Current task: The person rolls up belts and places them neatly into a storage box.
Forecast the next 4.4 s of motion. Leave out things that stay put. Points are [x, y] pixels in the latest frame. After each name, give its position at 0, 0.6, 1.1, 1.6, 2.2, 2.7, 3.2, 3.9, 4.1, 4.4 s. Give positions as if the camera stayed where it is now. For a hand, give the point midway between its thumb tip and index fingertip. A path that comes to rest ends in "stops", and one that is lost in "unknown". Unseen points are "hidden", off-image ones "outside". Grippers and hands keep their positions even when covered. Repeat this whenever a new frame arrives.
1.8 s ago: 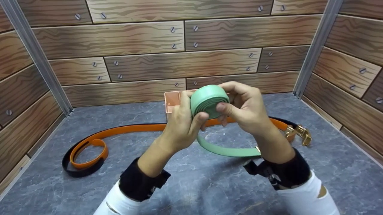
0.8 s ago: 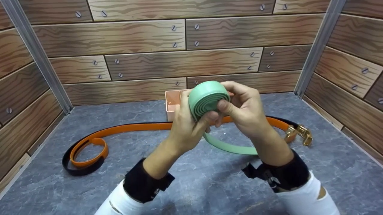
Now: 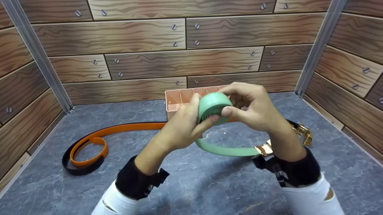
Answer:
green belt with gold buckle: [214, 106] [220, 108] [221, 108] [217, 105] [221, 120] [219, 107] [216, 109] [216, 109] [213, 106] [213, 113]
left hand: [218, 116] [223, 119] [225, 121] [222, 116] [225, 129] [222, 117] [220, 121] [222, 118] [218, 114] [217, 121]
right hand: [221, 109] [227, 114] [228, 113] [227, 104] [229, 127] [226, 114] [226, 119] [224, 114] [222, 110] [220, 116]

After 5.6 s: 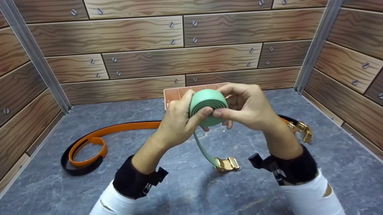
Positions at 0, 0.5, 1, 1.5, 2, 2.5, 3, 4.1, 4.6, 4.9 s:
green belt with gold buckle: [208, 105] [210, 96] [208, 99] [213, 107] [208, 101] [211, 111] [205, 100] [205, 102] [207, 112] [206, 112]
left hand: [212, 109] [214, 102] [215, 106] [219, 115] [214, 107] [215, 118] [209, 104] [209, 105] [211, 118] [209, 118]
right hand: [218, 110] [218, 101] [217, 104] [222, 111] [217, 104] [221, 115] [215, 104] [213, 109] [217, 118] [217, 118]

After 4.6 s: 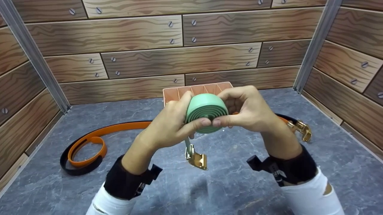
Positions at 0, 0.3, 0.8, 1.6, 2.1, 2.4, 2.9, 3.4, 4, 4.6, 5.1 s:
green belt with gold buckle: [206, 112] [205, 111] [205, 100] [205, 106] [200, 98] [205, 111] [204, 100] [200, 96] [203, 102] [219, 84] [209, 90]
left hand: [210, 117] [208, 117] [208, 102] [209, 108] [206, 102] [209, 114] [208, 103] [201, 95] [209, 100] [213, 105] [214, 101]
right hand: [217, 118] [216, 118] [216, 105] [215, 114] [209, 107] [213, 119] [214, 109] [209, 107] [213, 112] [226, 92] [218, 96]

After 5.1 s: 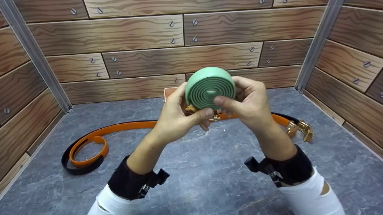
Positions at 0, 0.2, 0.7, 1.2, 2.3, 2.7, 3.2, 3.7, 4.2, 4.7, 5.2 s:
green belt with gold buckle: [210, 90] [208, 91] [207, 92] [213, 102] [219, 129] [206, 112] [206, 123] [205, 125] [204, 115] [205, 106] [225, 85]
left hand: [215, 101] [213, 97] [213, 99] [218, 110] [204, 124] [209, 105] [209, 113] [210, 118] [209, 111] [210, 101] [185, 95]
right hand: [220, 95] [217, 96] [216, 98] [226, 87] [222, 119] [215, 105] [221, 116] [218, 126] [214, 118] [218, 106] [233, 86]

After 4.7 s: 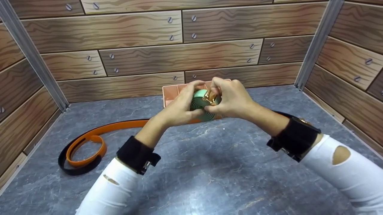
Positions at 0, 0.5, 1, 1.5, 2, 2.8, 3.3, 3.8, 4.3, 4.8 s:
green belt with gold buckle: [205, 105] [222, 83] [225, 82] [222, 86] [221, 88] [226, 91] [228, 91] [226, 91] [230, 92] [230, 92]
orange belt with gold buckle: [136, 124] [136, 124] [136, 124] [136, 124] [136, 124] [136, 124] [136, 124] [136, 122] [142, 122] [113, 133]
left hand: [209, 100] [184, 93] [182, 93] [184, 94] [187, 96] [187, 97] [160, 110] [111, 155] [113, 136] [163, 122]
right hand: [218, 105] [233, 84] [233, 82] [230, 89] [231, 94] [238, 100] [240, 99] [238, 97] [226, 97] [200, 109]

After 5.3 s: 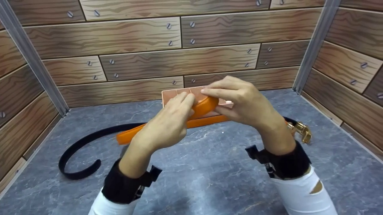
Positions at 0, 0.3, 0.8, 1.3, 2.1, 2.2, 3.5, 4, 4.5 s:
orange belt with gold buckle: [129, 137] [124, 142] [132, 146] [126, 147] [127, 148] [127, 148] [129, 145] [129, 144] [139, 144]
left hand: [199, 115] [202, 122] [213, 115] [214, 118] [211, 119] [210, 119] [211, 128] [207, 134] [223, 135]
right hand: [211, 104] [217, 117] [214, 119] [207, 120] [213, 114] [213, 115] [201, 132] [203, 134] [208, 139]

